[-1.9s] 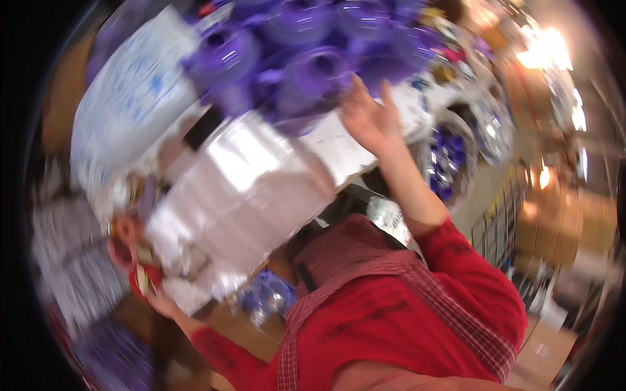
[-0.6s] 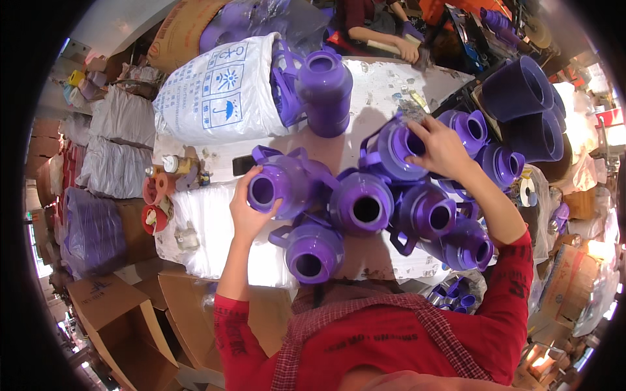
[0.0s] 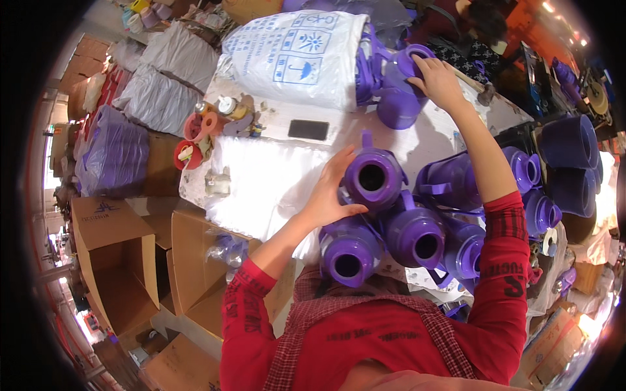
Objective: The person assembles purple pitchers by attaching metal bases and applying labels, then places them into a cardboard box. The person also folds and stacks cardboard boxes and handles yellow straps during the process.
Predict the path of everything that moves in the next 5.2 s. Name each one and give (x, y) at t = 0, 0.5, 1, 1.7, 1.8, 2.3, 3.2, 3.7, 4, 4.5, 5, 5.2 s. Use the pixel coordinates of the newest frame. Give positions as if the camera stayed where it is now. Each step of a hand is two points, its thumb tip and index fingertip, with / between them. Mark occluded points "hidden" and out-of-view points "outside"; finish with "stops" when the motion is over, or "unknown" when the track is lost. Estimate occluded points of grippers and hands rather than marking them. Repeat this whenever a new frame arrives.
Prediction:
purple pitcher: (403, 88) (427, 139) (436, 148) stops
black smartphone: (308, 130) (318, 133) (299, 130) (216, 127) (216, 127) (208, 120) (203, 126) stops
white sack with blue print: (295, 59) (295, 59) (295, 59) (295, 59) (295, 59) (317, 59) outside (258, 52) (267, 64) (249, 67) (259, 64) (263, 64)
left hand: (361, 201)/(351, 156) (315, 142)/(321, 123) (300, 142)/(306, 119) (213, 138)/(214, 119) (212, 138)/(212, 120) (204, 106)/(205, 100) outside (194, 3)/(196, 3) (207, 48)/(211, 53) (232, 96)/(224, 72) (257, 102)/(261, 75) (257, 107)/(253, 82)
right hand: (417, 76)/(418, 56) (464, 137)/(467, 124) (489, 115)/(490, 90) (311, 54)/(303, 39) (286, 55)/(281, 45) (249, 57)/(253, 55) outside (285, 124)/(287, 98) (296, 118)/(289, 98) (278, 137)/(285, 116) (277, 223)/(283, 207) (287, 256)/(296, 247)

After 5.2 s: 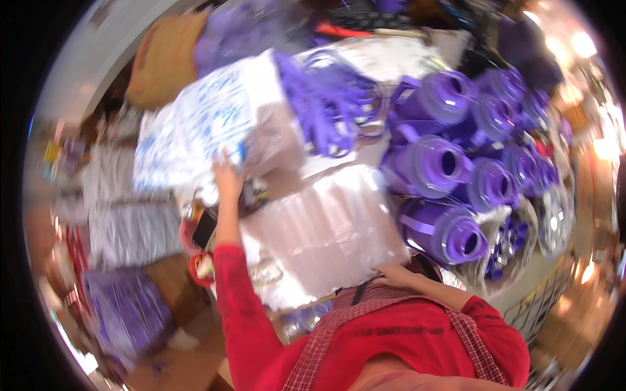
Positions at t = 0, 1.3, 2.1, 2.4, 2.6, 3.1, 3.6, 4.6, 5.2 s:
purple pitcher: (440, 231) (440, 231) (440, 231) (440, 231) (462, 249) (438, 269) (446, 266) stops
white sack with blue print: (223, 125) hidden (261, 171) stops
large open cardboard box: hidden hidden (366, 357) (368, 348) (411, 348) stops
strip of oval stickers: hidden (534, 212) (534, 212) (534, 212) (534, 212) (534, 212) (509, 170) (502, 238) (506, 229)
left hand: (244, 171)/(223, 149) (390, 278)/(387, 278) (375, 300)/(370, 301) (379, 319)/(374, 319) (390, 305)/(383, 298) (465, 240)/(449, 222) (496, 198)/(505, 195) (482, 282)/(487, 277) (499, 255)/(497, 251)
right hand: (375, 282)/(374, 268) (452, 261)/(450, 262) (484, 200)/(482, 199) (468, 226)/(478, 216) (484, 265)/(486, 260) (502, 190)/(502, 182) (498, 166)/(501, 156) (492, 244)/(492, 241) (503, 255)/(507, 253)

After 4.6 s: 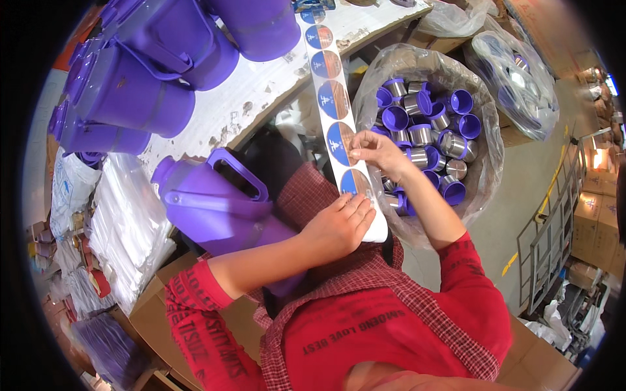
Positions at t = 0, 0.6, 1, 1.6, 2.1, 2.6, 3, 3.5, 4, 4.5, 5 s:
purple pitcher: (225, 213) (225, 213) (225, 213) (225, 213) (225, 213) (225, 213) (233, 223) (244, 244) (254, 225) (223, 247) (219, 245)
strip of oval stickers: (335, 112) (346, 80) (362, 89) (344, 52) stops
oval blue and copper sticker: (356, 186) (358, 170) (367, 200) (273, 288) (273, 270) (270, 271) (253, 267) (274, 295) hidden hidden hidden
steel cap with purple rim: hidden hidden hidden hidden hidden hidden hidden hidden (317, 83) (177, 185) (177, 185)
left hand: (355, 229)/(369, 212) (360, 153)/(356, 146) (367, 193)/(344, 155) (264, 304)/(256, 267) (273, 272)/(244, 261) (230, 264)/(212, 260) (154, 162)/(160, 159) (158, 190)/(166, 185) (159, 184)/(174, 146) (149, 204)/(148, 172) (128, 177)/(131, 173)
right hand: (353, 141)/(356, 136) (373, 148)/(373, 137) (384, 180)/(388, 179) (295, 263)/(300, 264) (291, 248)/(299, 247) (287, 268)/(277, 240) (400, 212)/(402, 195) (438, 158)/(436, 145) (342, 71)/(323, 68) (159, 166)/(160, 159) (165, 191)/(150, 167)

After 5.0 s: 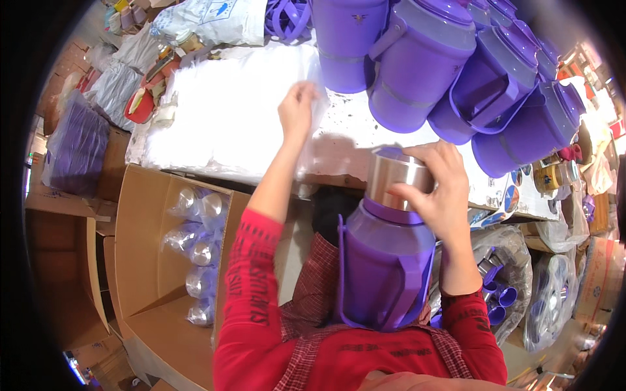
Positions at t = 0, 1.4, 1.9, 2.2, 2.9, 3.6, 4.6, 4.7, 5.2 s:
purple pitcher: (385, 264) (376, 270) (373, 281) (238, 238) (184, 280) (205, 271) hidden hidden hidden
purple pitcher: (419, 66) (419, 66) (419, 66) (419, 66) (419, 66) (419, 66) (396, 264) (378, 251) (376, 258)
large open cardboard box: (176, 264) (176, 264) (176, 264) (176, 264) (196, 260) (191, 264) (220, 314) stops
strip of oval stickers: (507, 200) (507, 200) (507, 200) (507, 200) (507, 200) (507, 200) (507, 200) (489, 210) (484, 221)
steel cap with purple rim: (399, 183) (390, 173) (366, 181) (147, 246) (168, 284) (192, 281) hidden hidden hidden
clear plastic bag: (308, 112) (375, 211) (375, 255) (265, 211) (178, 282) (197, 278) hidden hidden hidden
left hand: (317, 91)/(320, 92) (320, 290)/(329, 284) (389, 249)/(399, 243) (201, 272)/(197, 260) (204, 263)/(205, 265) (208, 275)/(195, 277) (461, 195)/(450, 161) (409, 168)/(420, 153) (464, 244)/(469, 223)
right hand: (401, 182)/(406, 146) (428, 286)/(427, 283) (429, 328)/(422, 326) (449, 178)/(445, 166) (307, 293)/(303, 291) (285, 293)/(276, 286) (521, 189)/(511, 180) (515, 209)/(511, 207) (493, 259)/(498, 246)

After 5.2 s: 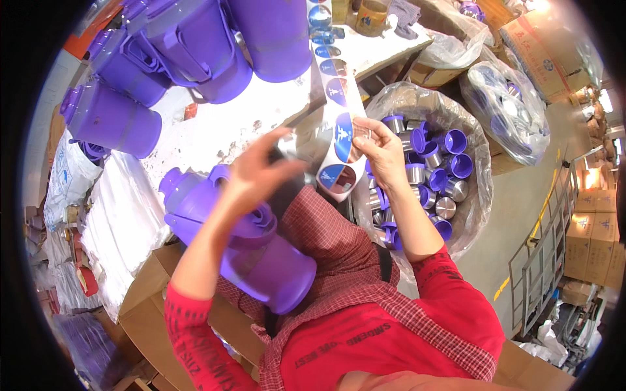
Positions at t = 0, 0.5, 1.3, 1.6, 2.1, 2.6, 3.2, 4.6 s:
strip of oval stickers: (338, 112) (335, 103) (330, 89) stops
oval blue and copper sticker: (337, 178) (337, 173) (372, 315) (282, 296) (278, 283) (279, 282) (273, 275) hidden
left hand: (286, 165)/(280, 142) (346, 174)/(344, 168) (256, 230)/(266, 212) (270, 307)/(246, 279) (270, 295)/(238, 272) (273, 291)/(240, 270) (176, 172)/(167, 168) (155, 182)/(161, 149)
right hand: (354, 139)/(354, 122) (351, 167)/(354, 158) (359, 293)/(341, 262) (293, 281)/(290, 258) (289, 270)/(286, 244) (290, 273)/(286, 242) (331, 265)/(321, 232) (233, 128)/(232, 107)

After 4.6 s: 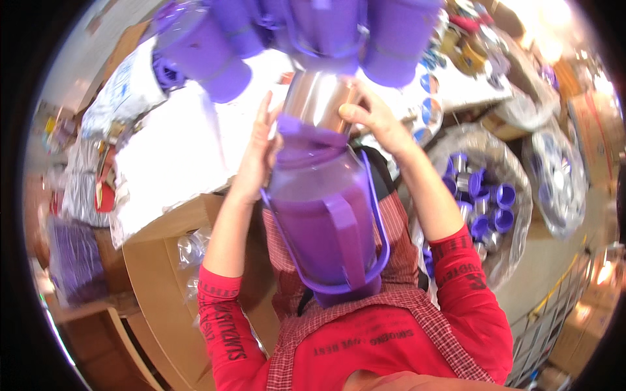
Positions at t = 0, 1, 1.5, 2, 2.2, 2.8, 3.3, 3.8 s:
purple pitcher: (325, 215) (295, 206) (305, 220) (305, 220) (305, 220) (265, 246) (205, 364) (223, 343)
steel cap with purple rim: (317, 108) (257, 134) (269, 141) (269, 141) (269, 141) (176, 197) (196, 375) (216, 346)
clear plastic bag: hidden (213, 139) (252, 100) (261, 144) (283, 175) (257, 227) (200, 368) (221, 344)
left hand: (257, 124)/(264, 98) (207, 113)/(204, 119) (251, 119)/(262, 124) (223, 188)/(232, 192) (267, 262)/(271, 258) (228, 246)/(228, 235) (217, 335)/(214, 332) (272, 330)/(266, 324)
right hand: (354, 109)/(348, 91) (278, 118)/(253, 110) (275, 111)/(274, 117) (344, 144)/(343, 157) (367, 207)/(364, 212) (378, 159)/(368, 164) (272, 180)/(270, 180) (251, 177)/(250, 176)

